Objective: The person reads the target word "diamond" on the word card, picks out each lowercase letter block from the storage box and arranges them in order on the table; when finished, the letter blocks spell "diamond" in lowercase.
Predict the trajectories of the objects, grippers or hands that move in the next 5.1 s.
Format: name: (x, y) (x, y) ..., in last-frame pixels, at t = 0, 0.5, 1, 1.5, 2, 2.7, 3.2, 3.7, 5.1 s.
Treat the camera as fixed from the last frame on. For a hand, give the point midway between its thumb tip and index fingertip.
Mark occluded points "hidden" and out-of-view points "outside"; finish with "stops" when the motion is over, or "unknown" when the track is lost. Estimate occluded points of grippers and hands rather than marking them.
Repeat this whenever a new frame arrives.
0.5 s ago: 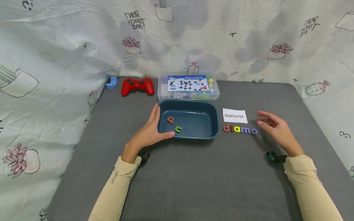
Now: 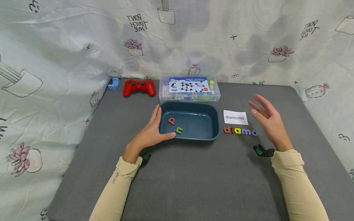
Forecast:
green letter n block: (179, 130) (179, 130) (179, 130) (179, 130) (179, 130) (179, 130) (179, 131) (180, 130) (186, 111)
right hand: (252, 103) (233, 91) (202, 85) (179, 93) (173, 110) (174, 130) (175, 135) (176, 133) (183, 111)

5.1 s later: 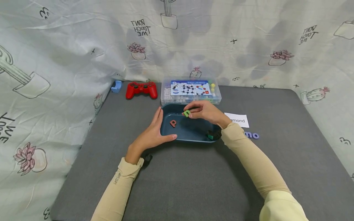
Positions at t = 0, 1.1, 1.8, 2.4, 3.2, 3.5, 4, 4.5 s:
green letter n block: (187, 113) (216, 114) (235, 120) (252, 126) (264, 133) (263, 135) stops
right hand: (185, 113) (214, 114) (234, 120) (251, 126) (263, 134) (262, 136) stops

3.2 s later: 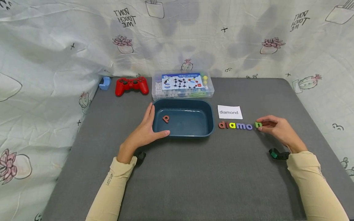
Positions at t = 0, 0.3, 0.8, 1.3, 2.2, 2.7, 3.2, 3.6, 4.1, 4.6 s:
right hand: (257, 125) (256, 127) (255, 128) (254, 128) (243, 101) (224, 87) (199, 83) (179, 88) (162, 101) (160, 114)

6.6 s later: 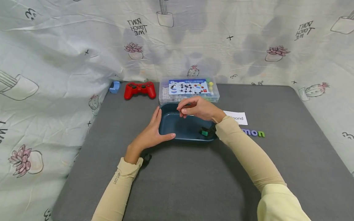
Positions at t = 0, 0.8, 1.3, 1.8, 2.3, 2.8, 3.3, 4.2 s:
reddish-brown letter d block: (183, 112) (212, 109) (226, 112) (235, 118) (248, 122) (261, 124) (271, 130) hidden
right hand: (178, 111) (207, 108) (223, 110) (234, 114) (247, 120) (260, 124) (271, 131) unknown

